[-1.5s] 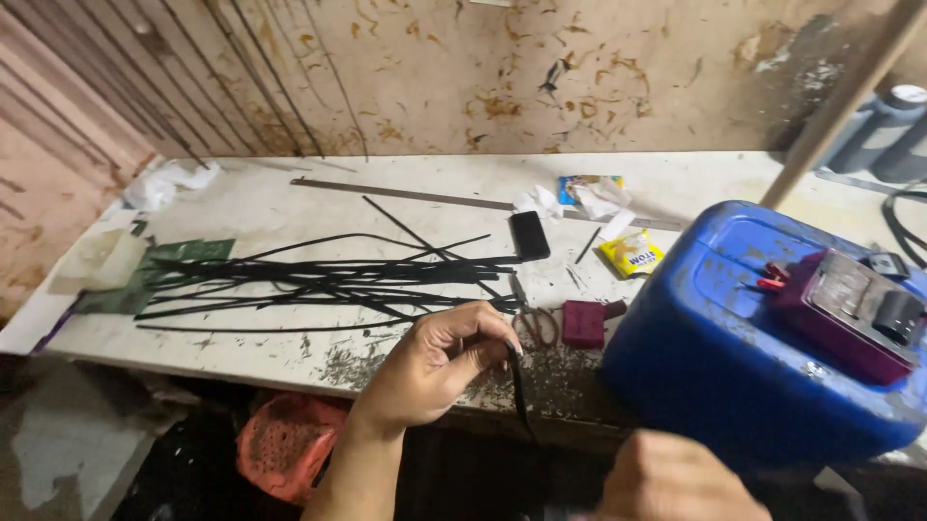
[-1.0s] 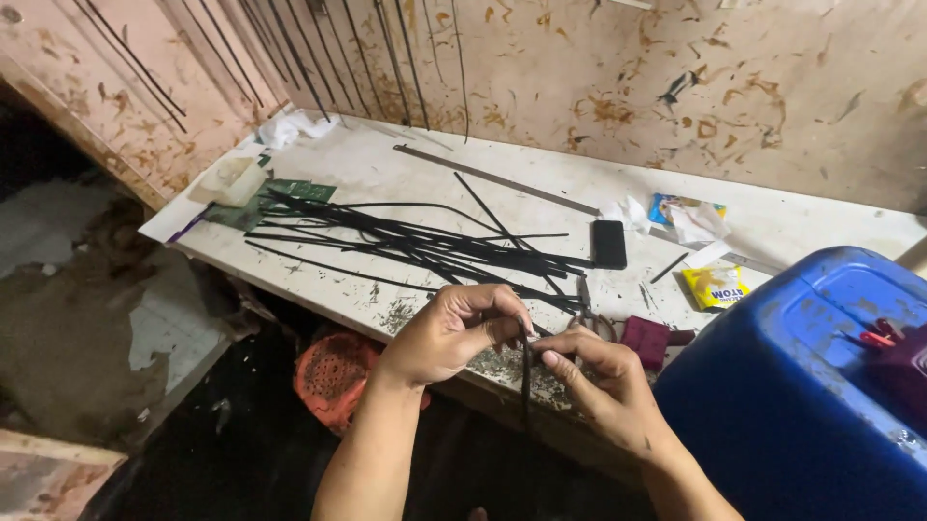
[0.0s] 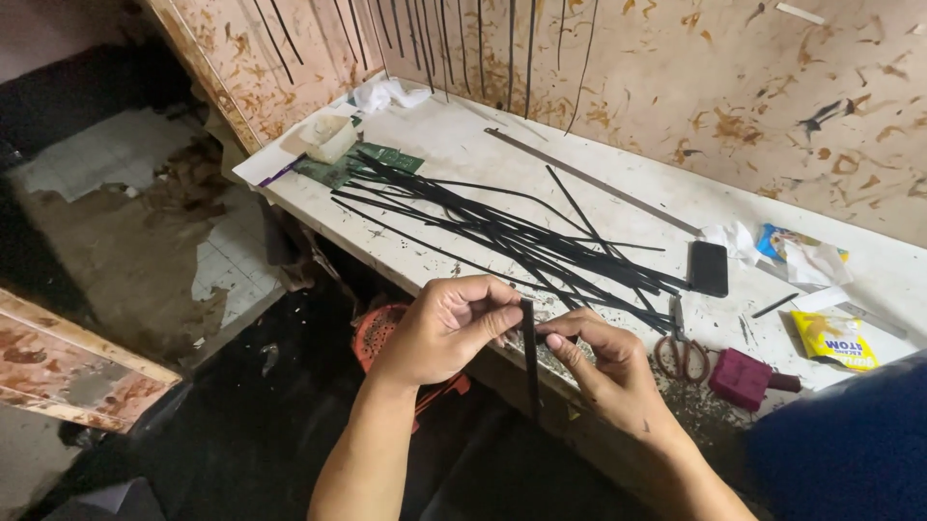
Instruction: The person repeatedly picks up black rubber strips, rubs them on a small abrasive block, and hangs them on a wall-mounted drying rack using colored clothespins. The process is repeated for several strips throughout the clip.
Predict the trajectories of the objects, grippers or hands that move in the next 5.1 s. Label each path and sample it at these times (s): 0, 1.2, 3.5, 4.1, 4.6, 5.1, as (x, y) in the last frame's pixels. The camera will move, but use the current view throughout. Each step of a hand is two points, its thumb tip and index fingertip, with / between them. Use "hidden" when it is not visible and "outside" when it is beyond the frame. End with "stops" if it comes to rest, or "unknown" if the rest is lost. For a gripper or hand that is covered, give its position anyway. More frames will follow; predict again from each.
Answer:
black rubber strip: (532, 369) (371, 264) outside outside outside outside
left hand: (519, 316)/(525, 317) (361, 238)/(364, 251) outside outside outside outside
right hand: (549, 343)/(533, 333) (458, 276)/(457, 272) unknown

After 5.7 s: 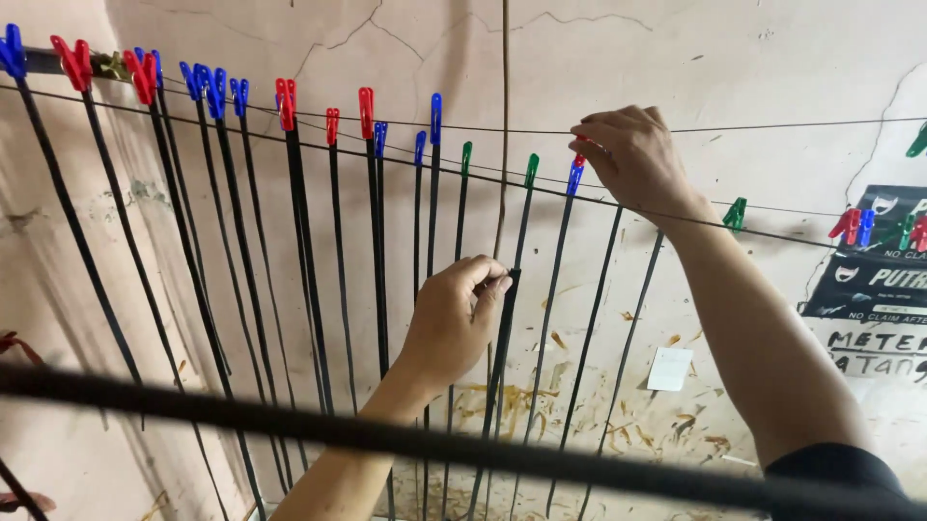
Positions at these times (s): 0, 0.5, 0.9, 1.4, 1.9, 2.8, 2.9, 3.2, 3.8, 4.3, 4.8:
black rubber strip: (491, 397) (494, 430) (495, 446) (475, 441) (473, 368) (469, 327) (469, 329) (475, 330) (482, 323) (492, 327) (480, 326)
red clothespin: (581, 153) (547, 144) (533, 142) (529, 135) (500, 128) (492, 135) (491, 136) (490, 139) (495, 135) (497, 136) (486, 131)
left hand: (505, 277)/(510, 280) (511, 279)/(516, 280) (510, 284)/(514, 283) (498, 279)/(501, 277) (487, 213)/(493, 215) (475, 166)/(486, 177) (477, 162)/(486, 172) (479, 158)/(487, 165) (479, 154)/(490, 166) (480, 155)/(489, 178) (476, 201)/(466, 177)
right hand: (574, 144)/(577, 135) (543, 130)/(544, 125) (521, 164)/(525, 114) (516, 148)/(528, 113) (494, 120)/(503, 103) (488, 99)/(498, 108) (485, 100)/(497, 109) (483, 102)/(494, 111) (487, 102)/(496, 107) (486, 103)/(497, 109) (476, 101)/(486, 109)

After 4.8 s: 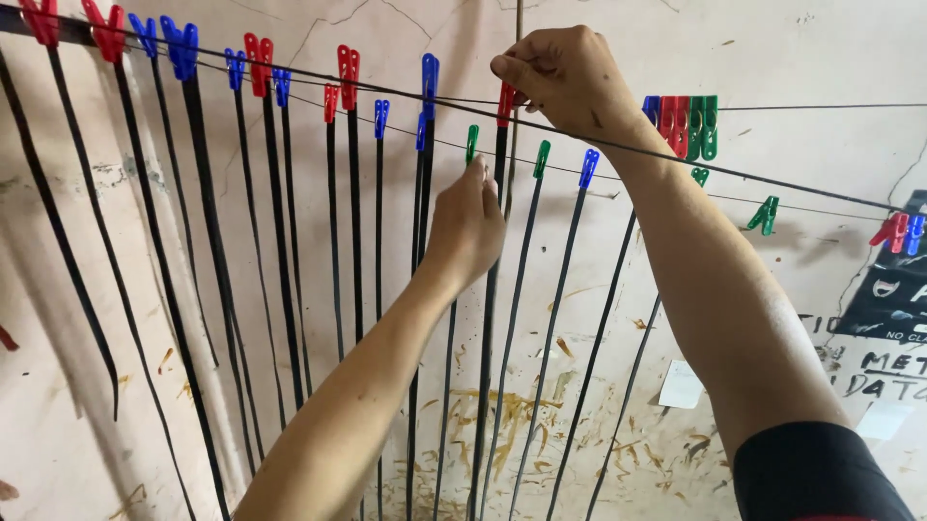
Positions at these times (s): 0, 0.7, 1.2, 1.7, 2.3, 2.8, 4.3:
left hand: (490, 183)/(480, 157) (513, 315)/(513, 293) (566, 514)/(568, 511) outside outside outside outside
right hand: (496, 64)/(506, 76) (558, 160)/(555, 142) (621, 504)/(618, 496) outside outside outside outside

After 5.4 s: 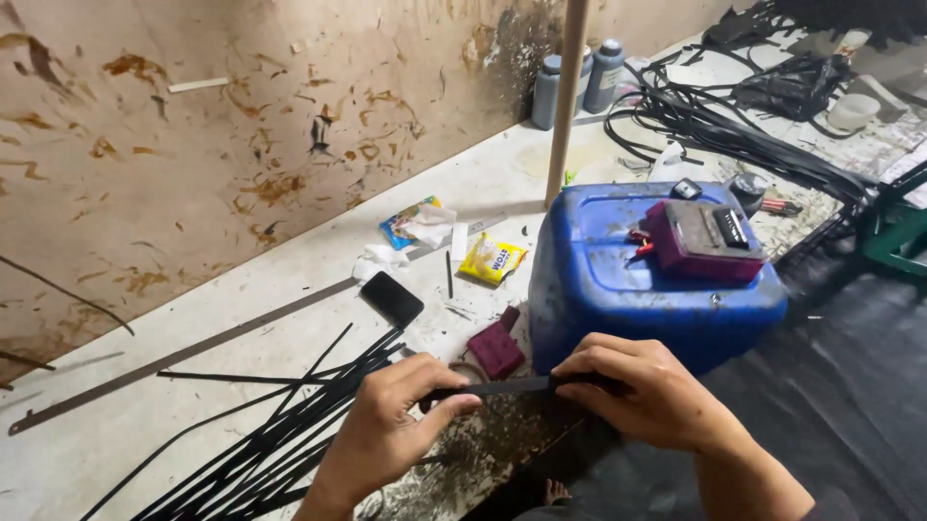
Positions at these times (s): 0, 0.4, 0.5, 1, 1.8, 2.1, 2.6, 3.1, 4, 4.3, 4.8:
black rubber strip: (507, 386) (603, 316) (621, 307) (640, 296) (704, 242) (707, 225) (689, 221) (684, 222) (718, 221) (731, 218) (729, 220)
left hand: (478, 405)/(471, 390) (562, 324)/(553, 309) (573, 317)/(575, 290) (627, 295)/(630, 272) (674, 239)/(670, 248) (689, 213)/(695, 211) (667, 220)/(676, 212) (660, 224)/(665, 215) (696, 228)/(696, 235) (697, 230)/(695, 237) (696, 230)/(690, 240)
right hand: (558, 393)/(551, 378) (678, 315)/(675, 302) (687, 311)/(689, 297) (677, 294)/(667, 284) (747, 224)/(744, 233) (749, 212)/(745, 223) (731, 210)/(719, 214) (730, 212)/(711, 216) (748, 217)/(733, 224) (766, 222)/(749, 228) (763, 219)/(747, 229)

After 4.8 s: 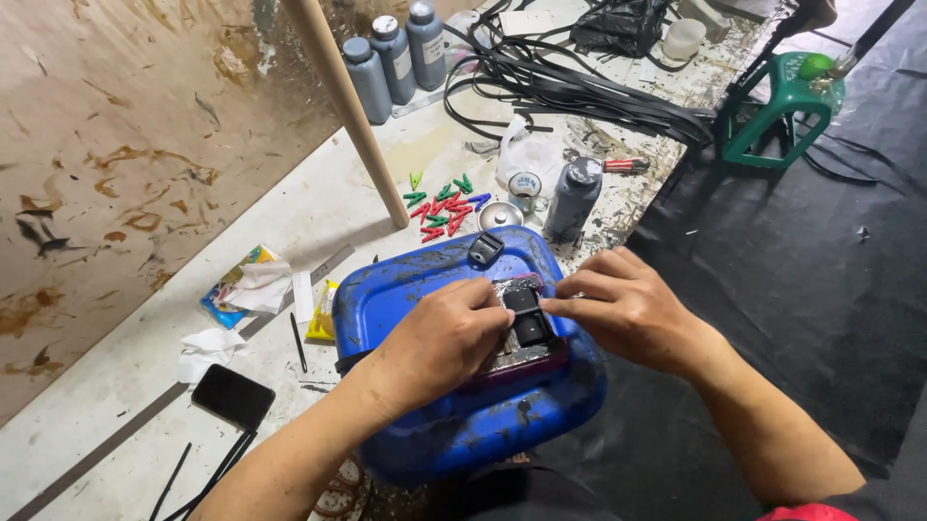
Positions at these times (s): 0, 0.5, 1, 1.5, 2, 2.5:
right hand: (563, 303)/(553, 311) (557, 310)/(540, 315) (560, 312)/(545, 318) (558, 309)/(544, 316) (551, 316)/(538, 319) (550, 318)/(539, 319)

